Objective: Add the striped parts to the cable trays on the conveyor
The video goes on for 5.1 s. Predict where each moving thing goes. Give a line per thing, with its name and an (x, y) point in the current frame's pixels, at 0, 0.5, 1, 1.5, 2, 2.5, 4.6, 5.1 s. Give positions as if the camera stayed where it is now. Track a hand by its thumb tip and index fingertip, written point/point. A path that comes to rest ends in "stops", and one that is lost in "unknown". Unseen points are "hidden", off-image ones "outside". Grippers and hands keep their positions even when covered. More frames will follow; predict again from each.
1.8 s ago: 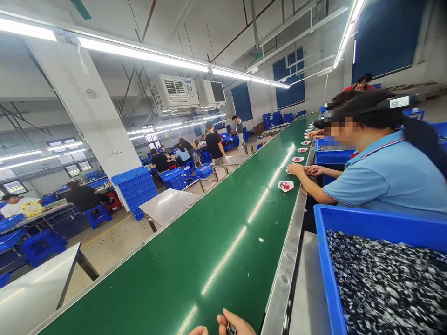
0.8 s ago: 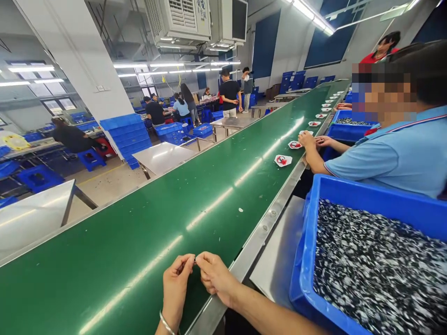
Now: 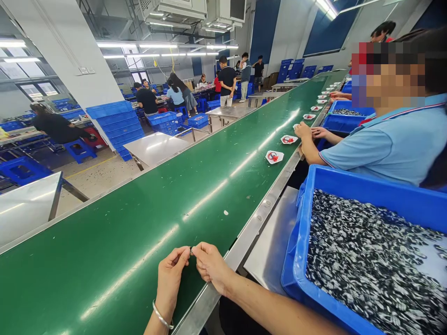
right hand: (192, 245)/(196, 253) (193, 244)/(197, 255) (194, 244)/(194, 253) (193, 244)/(193, 255) (193, 245)/(194, 256) (194, 244)/(195, 259) (263, 201)/(243, 215) unknown

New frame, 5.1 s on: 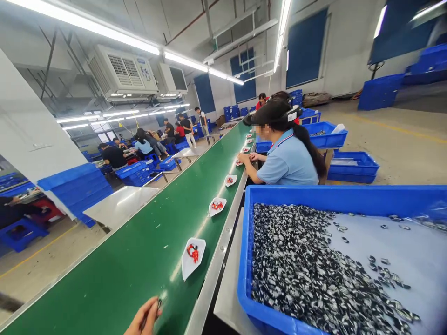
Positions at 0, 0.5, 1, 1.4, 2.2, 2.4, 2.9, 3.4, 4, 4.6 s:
small black-and-white striped part: hidden hidden hidden hidden outside outside outside outside (167, 310) hidden

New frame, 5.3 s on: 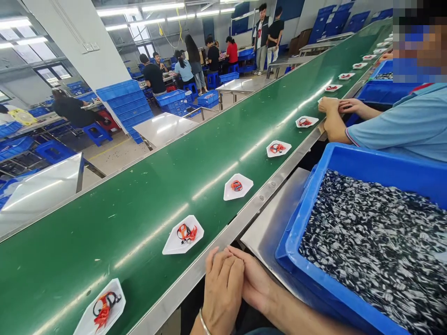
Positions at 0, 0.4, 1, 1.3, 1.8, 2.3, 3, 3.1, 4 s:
left hand: (238, 269)/(247, 261) (232, 237)/(234, 239) (219, 207)/(216, 210) (212, 210)/(212, 213) (245, 261)/(248, 257) (239, 258)/(245, 257) (241, 190)/(238, 193) (239, 188)/(238, 192) (245, 250)/(249, 242)
right hand: (227, 247)/(227, 254) (234, 238)/(233, 244) (242, 235)/(237, 242) (241, 235)/(236, 241) (233, 241)/(233, 245) (232, 241)/(233, 247) (240, 238)/(240, 247) (240, 240)/(241, 247) (244, 232)/(241, 238)

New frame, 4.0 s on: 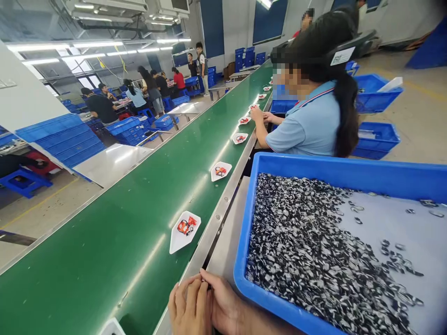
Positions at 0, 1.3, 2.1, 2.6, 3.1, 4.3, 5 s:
right hand: (201, 270)/(197, 280) (196, 274)/(203, 288) (203, 264)/(201, 277) (205, 257)/(199, 263) (205, 257)/(198, 266) (202, 268)/(204, 291) (200, 271)/(206, 295)

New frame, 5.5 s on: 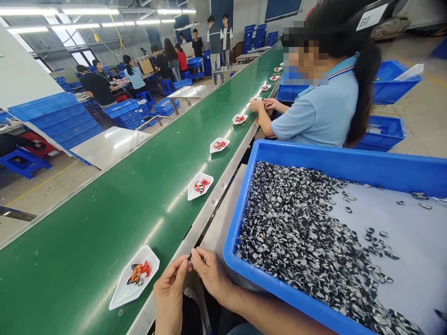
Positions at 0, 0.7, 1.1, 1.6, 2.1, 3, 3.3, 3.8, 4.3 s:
small black-and-white striped part: (190, 258) (189, 260) (189, 260) (177, 250) hidden hidden hidden hidden hidden
small black-and-white striped part: hidden hidden hidden hidden hidden hidden (199, 253) (171, 250) (157, 219)
left hand: (189, 266)/(187, 256) (187, 267)/(188, 258) (187, 266)/(190, 261) (175, 256)/(175, 253) (160, 240)/(161, 240) (201, 262)/(207, 253) (200, 257)/(203, 249) (179, 237)/(183, 231) (162, 214)/(164, 214)
right hand: (191, 249)/(193, 268) (190, 255)/(194, 271) (190, 253)/(194, 272) (198, 240)/(198, 259) (197, 240)/(194, 253) (196, 241)/(195, 245) (193, 247)/(193, 251) (194, 242)/(189, 249) (195, 241)/(190, 250)

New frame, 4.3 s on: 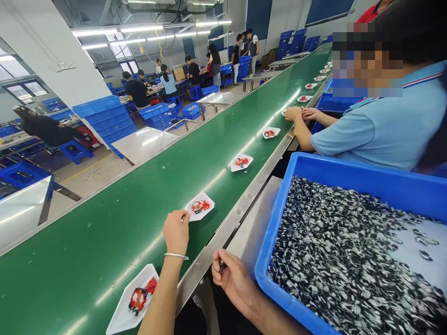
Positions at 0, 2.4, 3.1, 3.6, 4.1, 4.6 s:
handful of black-and-white striped parts: (222, 265) hidden (209, 291) (212, 272) hidden hidden
left hand: (188, 214)/(190, 215) (193, 321)/(201, 316) (192, 218)/(194, 220) (194, 235)/(196, 236) (214, 272)/(219, 263) unknown
right hand: (221, 250)/(215, 258) (200, 308)/(211, 318) (203, 277)/(202, 286) (212, 255)/(205, 260) (211, 256)/(208, 254) (210, 260)/(207, 259)

